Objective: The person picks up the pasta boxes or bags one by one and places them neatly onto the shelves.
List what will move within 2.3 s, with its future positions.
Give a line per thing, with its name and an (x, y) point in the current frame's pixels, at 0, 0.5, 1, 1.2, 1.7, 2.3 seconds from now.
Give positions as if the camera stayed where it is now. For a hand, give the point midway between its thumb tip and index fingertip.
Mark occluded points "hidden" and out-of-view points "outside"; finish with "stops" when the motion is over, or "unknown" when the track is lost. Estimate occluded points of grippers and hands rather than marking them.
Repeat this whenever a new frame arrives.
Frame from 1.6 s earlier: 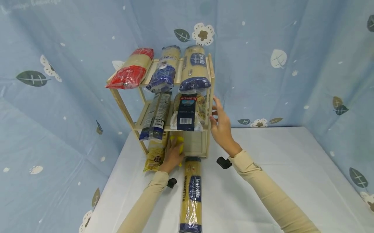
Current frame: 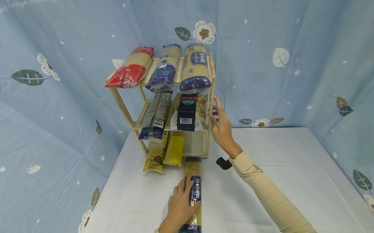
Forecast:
clear spaghetti bag with dark blue label: (192, 195) (192, 195) (192, 196) (192, 196) (191, 189) (190, 166)
left hand: (195, 192) (197, 194) (195, 194) (195, 195) (194, 188) (193, 166)

